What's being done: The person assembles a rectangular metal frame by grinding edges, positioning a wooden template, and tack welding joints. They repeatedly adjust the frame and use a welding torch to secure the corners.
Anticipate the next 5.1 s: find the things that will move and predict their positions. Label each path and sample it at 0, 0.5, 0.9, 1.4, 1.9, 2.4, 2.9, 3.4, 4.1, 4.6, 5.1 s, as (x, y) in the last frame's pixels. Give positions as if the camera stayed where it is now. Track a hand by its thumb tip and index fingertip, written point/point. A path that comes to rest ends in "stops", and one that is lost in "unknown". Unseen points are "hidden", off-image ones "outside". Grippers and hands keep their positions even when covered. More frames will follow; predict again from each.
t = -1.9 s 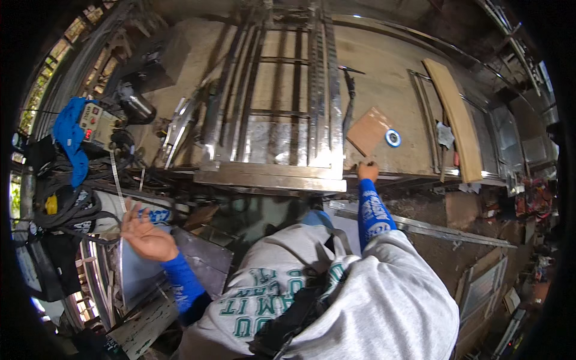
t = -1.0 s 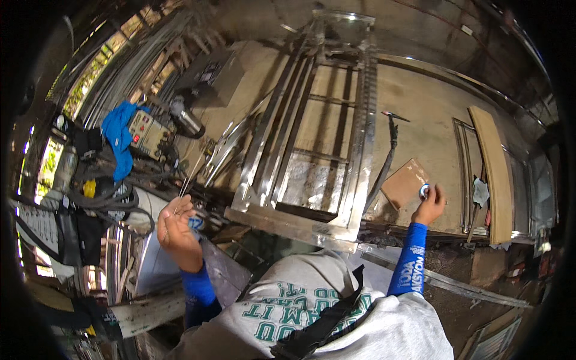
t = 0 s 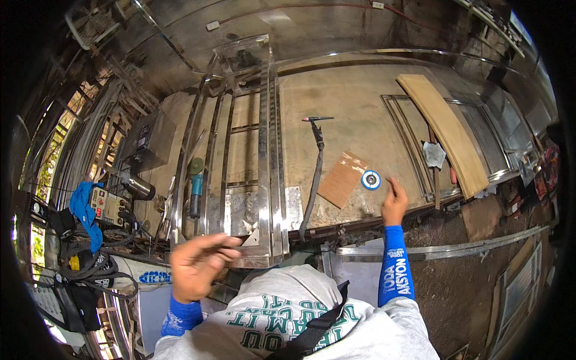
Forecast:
stainless steel tube frame: (236, 157) (236, 157) (236, 157) (236, 157) (236, 157) (236, 157) (240, 161) (235, 166) (239, 169) (295, 167) (320, 210)
black TIG welding torch: (317, 134) (317, 134) (317, 134) (310, 138) (328, 148) (318, 145) (324, 155) stops
thin welding filler rod: (393, 191) (401, 190) (395, 207) stops
left hand: (222, 258)/(226, 234) (172, 260)/(168, 239) (134, 261)/(128, 240) (122, 291)/(115, 278) (129, 271)/(125, 260) (248, 133)/(247, 140) (269, 128)/(266, 129) (231, 153)/(223, 153) (227, 210)/(212, 209) (264, 286)/(267, 263) (241, 271)/(262, 267)
right hand: (390, 189)/(388, 179) (398, 197)/(400, 190) (345, 184)/(348, 177) (316, 180)/(326, 170) (349, 189)/(353, 181) (344, 197)/(346, 188) (360, 261)/(361, 257) (330, 209)/(330, 205) (293, 157)/(289, 164) (437, 164)/(427, 157) (421, 310)/(420, 306)

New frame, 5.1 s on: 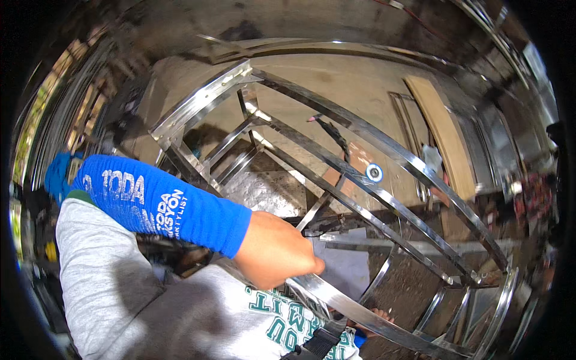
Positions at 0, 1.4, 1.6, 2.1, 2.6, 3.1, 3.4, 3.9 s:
stainless steel tube frame: (328, 198) (338, 261) (336, 247) (319, 196) (284, 175) (270, 164) (278, 165) (271, 157)
left hand: (275, 272)/(296, 265) (203, 198)/(222, 204) (208, 170)/(220, 173) (223, 165)/(236, 161) (192, 171)/(196, 169) (196, 182)/(209, 178) (183, 239)/(186, 231) (233, 265)/(234, 267)
right hand: (409, 303)/(407, 299) outside outside (315, 321)/(320, 319) (295, 294)/(300, 290) (295, 286)/(300, 282) (304, 279)/(309, 272) (289, 269)/(289, 261)

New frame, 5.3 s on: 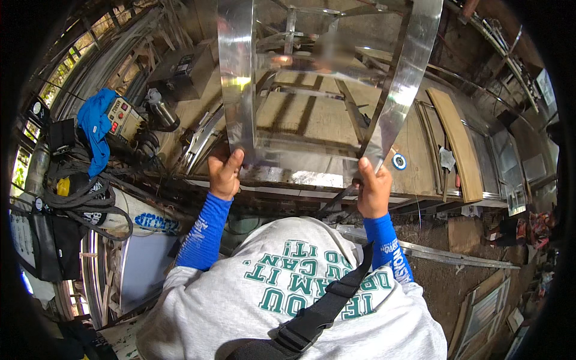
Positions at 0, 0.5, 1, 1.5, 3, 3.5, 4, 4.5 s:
stainless steel tube frame: (320, 85) (325, 68) (326, 63) (324, 68) (319, 91) (314, 114) (306, 128) (300, 124)
left hand: (240, 150)/(240, 150) (243, 141)/(244, 135) (245, 135)/(248, 126) (246, 136)/(248, 128) (250, 165)/(249, 160) (258, 210)/(255, 207) (259, 233)/(255, 230) (252, 236)/(248, 235)
right hand: (363, 159)/(361, 165) (369, 151)/(366, 157) (373, 145)/(371, 153) (373, 146)/(370, 155) (356, 175)/(356, 181) (323, 216)/(329, 216) (315, 241)/(319, 233) (318, 241)/(321, 237)

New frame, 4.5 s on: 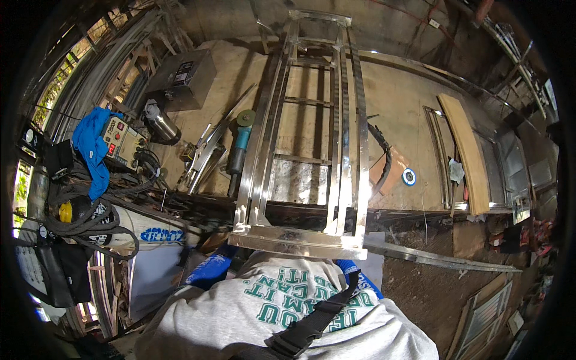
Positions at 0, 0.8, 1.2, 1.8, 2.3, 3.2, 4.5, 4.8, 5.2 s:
stainless steel tube frame: (308, 139) (307, 146) (308, 147) (312, 159) (317, 152) (314, 135) (314, 147) (319, 143) (313, 141)
left hand: (258, 251)/(254, 249) (246, 269)/(239, 275) (255, 269)/(254, 270) (242, 230)/(250, 220) (254, 242)/(268, 220) (273, 162)/(271, 136) (276, 170)/(283, 147) unknown
right hand: (324, 256)/(327, 251) (371, 162)/(367, 159) (348, 145)/(364, 130) (356, 148)/(370, 131) (367, 158)/(378, 147) (363, 157)/(378, 147) (363, 160)/(377, 150) stops

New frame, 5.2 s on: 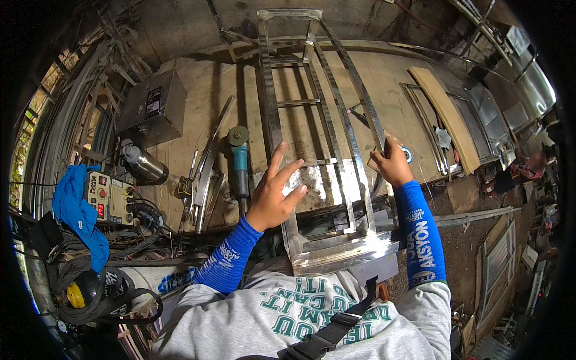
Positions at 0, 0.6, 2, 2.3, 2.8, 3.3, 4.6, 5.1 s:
stainless steel tube frame: (322, 148) (323, 145) (324, 145) (323, 145) (323, 146) (322, 147) (331, 148) (333, 123)
left hand: (303, 188)/(300, 163) (303, 187)/(301, 163) (303, 188)/(302, 163) (303, 188)/(302, 164) (303, 188)/(303, 164) (302, 189)/(302, 164) (368, 134)/(371, 124) (365, 117)/(357, 116)
right hand: (372, 153)/(383, 144) (372, 151)/(382, 141) (374, 153)/(381, 145) (372, 154)/(380, 146) (373, 154)/(381, 143) (371, 153)/(379, 144) (353, 162)/(369, 139) (352, 163)/(370, 142)

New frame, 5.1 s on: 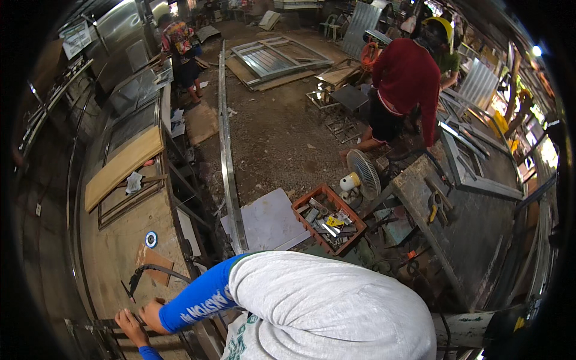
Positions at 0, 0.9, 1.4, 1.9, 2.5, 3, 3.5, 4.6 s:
stainless steel tube frame: (140, 342) (155, 348) (157, 348) (161, 356) (164, 358) (161, 359) (155, 359) (147, 351)
left hand: (125, 310)/(128, 313) (129, 315)/(134, 322) (132, 317)/(136, 325) (133, 314)/(135, 321) (134, 314)/(137, 321) (136, 311)/(138, 315) (137, 313)/(138, 315) (133, 326)/(138, 333)
right hand: (162, 325)/(142, 309) (177, 326)/(149, 311) (175, 325)/(151, 314) (177, 320)/(155, 311) (177, 320)/(154, 310) (181, 326)/(156, 309) (181, 328)/(154, 308) (180, 335)/(153, 323)

